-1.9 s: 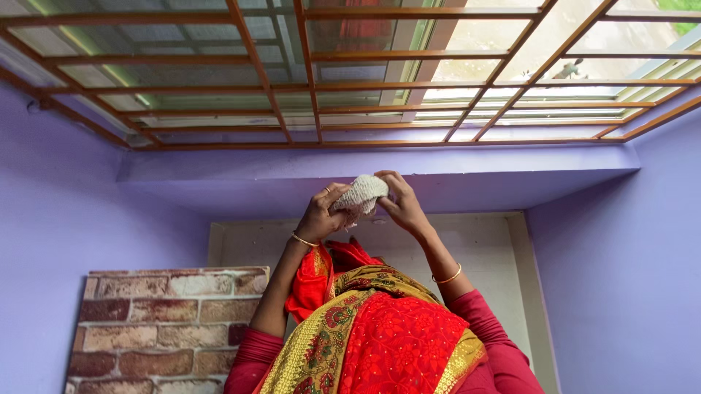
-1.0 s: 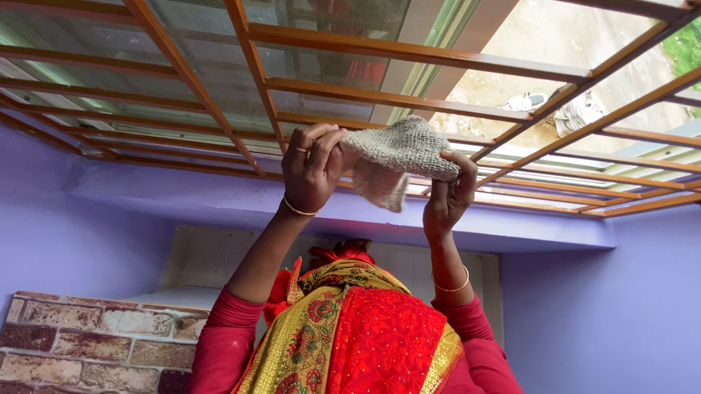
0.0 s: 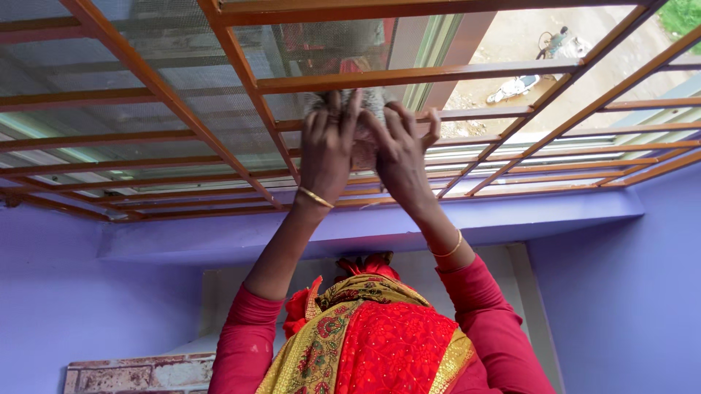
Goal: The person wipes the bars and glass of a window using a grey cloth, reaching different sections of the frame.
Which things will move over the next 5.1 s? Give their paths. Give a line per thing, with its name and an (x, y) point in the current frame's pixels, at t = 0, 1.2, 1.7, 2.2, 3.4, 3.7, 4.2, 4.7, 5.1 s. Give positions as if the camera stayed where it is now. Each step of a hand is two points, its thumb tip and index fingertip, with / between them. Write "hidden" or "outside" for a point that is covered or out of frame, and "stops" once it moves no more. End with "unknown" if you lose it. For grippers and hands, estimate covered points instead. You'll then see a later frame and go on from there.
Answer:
grey knitted cloth: (361, 112) (470, 122) (485, 184) (490, 154) (519, 109) (457, 119) (332, 141) (524, 114) (481, 75)
left hand: (346, 127)/(356, 89) (462, 152)/(453, 99) (491, 174)/(490, 152) (483, 188)/(492, 105) (529, 141)/(520, 84) (441, 126)/(455, 88) (318, 145)/(313, 107) (516, 138)/(542, 103) (437, 70)/(470, 33)
right hand: (384, 136)/(366, 112) (466, 148)/(492, 133) (453, 205)/(507, 153) (481, 150)/(524, 122) (515, 126)/(543, 96) (458, 137)/(469, 99) (353, 150)/(335, 114) (527, 127)/(566, 114) (483, 80)/(522, 31)

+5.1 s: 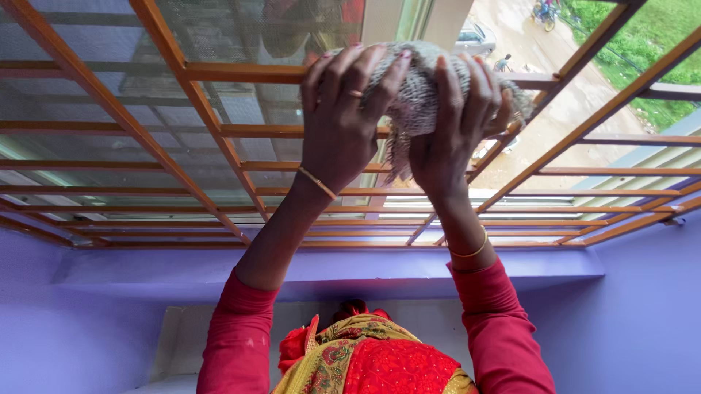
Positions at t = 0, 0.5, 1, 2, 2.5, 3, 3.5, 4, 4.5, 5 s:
grey knitted cloth: (416, 92) (281, 93) (462, 84) (305, 44) (480, 47) (484, 79) (433, 138) (398, 156) (268, 151) (380, 142)
left hand: (379, 86)/(403, 54) (280, 119)/(249, 59) (441, 84)/(458, 43) (250, 52)/outside (433, 26)/outside (484, 121)/(510, 102) (422, 157)/(435, 138) (380, 164)/(394, 154) (261, 161)/(254, 140) (375, 164)/(392, 148)
right hand: (419, 96)/(447, 55) (299, 107)/(277, 58) (467, 95)/(483, 52) (340, 34)/outside (511, 38)/outside (476, 119)/(539, 89) (426, 149)/(473, 128) (399, 173)/(423, 150) (270, 170)/(283, 132) (384, 164)/(409, 139)

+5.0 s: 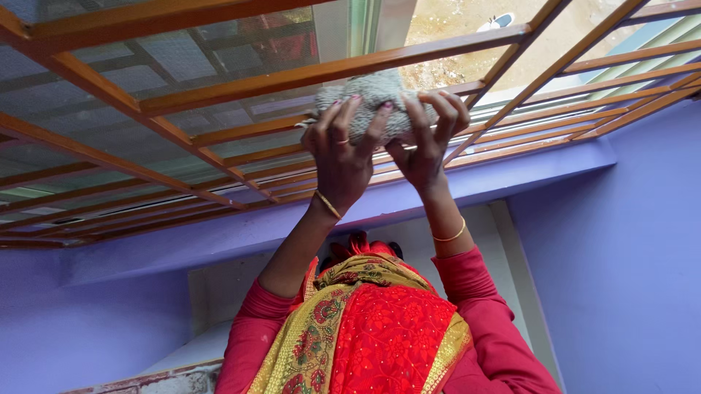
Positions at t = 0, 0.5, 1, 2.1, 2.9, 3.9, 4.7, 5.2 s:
grey knitted cloth: (372, 105) (429, 141) (289, 174) (328, 147) (379, 174) (364, 165) (361, 176) (309, 178)
left hand: (370, 131)/(387, 110) (421, 167)/(425, 134) (283, 192)/(264, 170) (318, 177)/(314, 147) (364, 187)/(368, 166) (365, 171)/(352, 151) (346, 190)/(353, 163) (304, 197)/(298, 176)
right hand: (381, 130)/(406, 96) (448, 151)/(453, 132) (302, 192)/(293, 167) (349, 165)/(327, 154) (389, 186)/(387, 160) (374, 175)/(364, 157) (361, 202)/(356, 173) (329, 200)/(306, 186)

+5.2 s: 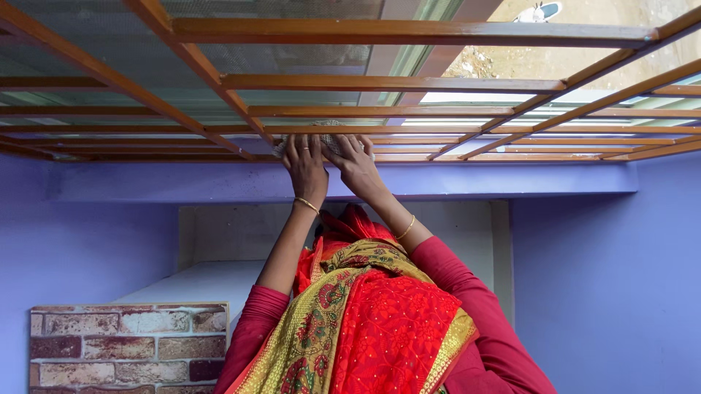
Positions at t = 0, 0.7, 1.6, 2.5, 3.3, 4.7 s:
grey knitted cloth: (326, 138) (483, 149) (585, 128) (650, 77) (574, 110) (604, 125)
left hand: (317, 157)/(316, 133) (460, 166)/(483, 148) (547, 148)/(586, 130) (613, 93)/(620, 66) (546, 132)/(574, 115) (578, 153)/(600, 123)
right hand: (343, 164)/(323, 145) (483, 173)/(481, 157) (555, 155)/(591, 133) (616, 105)/(639, 92) (560, 137)/(581, 122) (584, 153)/(609, 125)

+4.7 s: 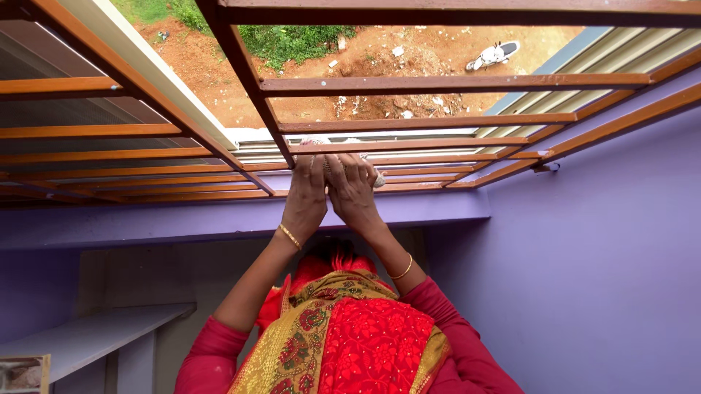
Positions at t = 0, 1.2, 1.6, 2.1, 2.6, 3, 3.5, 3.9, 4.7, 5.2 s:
grey knitted cloth: (334, 155) (381, 157) (444, 162) (419, 144) (340, 151) (400, 143) (390, 139) (330, 144) (442, 149) (254, 157)
left hand: (322, 183)/(320, 154) (372, 160)/(374, 147) (439, 167)/(446, 147) (396, 164)/(412, 135) (282, 163)/(277, 135) (381, 152)/(392, 122) (367, 145)/(375, 119) (307, 147)/(309, 125) (416, 158)/(435, 126) (243, 163)/(232, 148)
right hand: (329, 183)/(330, 156) (386, 163)/(384, 145) (445, 169)/(456, 147) (408, 159)/(421, 133) (296, 167)/(285, 136) (395, 155)/(402, 128) (377, 154)/(385, 123) (320, 162)/(320, 129) (442, 154)/(451, 136) (259, 171)/(247, 136)

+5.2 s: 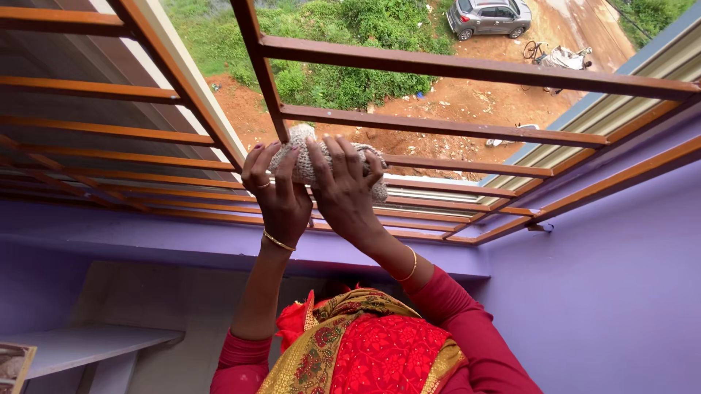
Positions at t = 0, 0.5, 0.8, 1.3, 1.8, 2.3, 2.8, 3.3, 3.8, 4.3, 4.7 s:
grey knitted cloth: (312, 161) (400, 161) (554, 190) (585, 142) (588, 174) (450, 225) (293, 141) (238, 16) (293, 170) (281, 181) (267, 190)
left hand: (301, 166)/(296, 149) (396, 178)/(411, 161) (518, 189)/(561, 168) (566, 181)/(605, 166) (541, 190)/(568, 161) (447, 229)/(464, 209) (289, 161)/(267, 123) (249, 28)/outside (278, 183)/(269, 156) (267, 196)/(267, 179) (261, 205)/(262, 187)
right hand: (313, 175)/(311, 140) (408, 181)/(414, 160) (537, 195)/(590, 189) (579, 180)/(606, 167) (586, 190)/(618, 182) (439, 233)/(457, 220) (297, 167)/(305, 153) (236, 7)/outside (292, 184)/(286, 172) (284, 194)/(278, 186) (284, 200)/(278, 184)

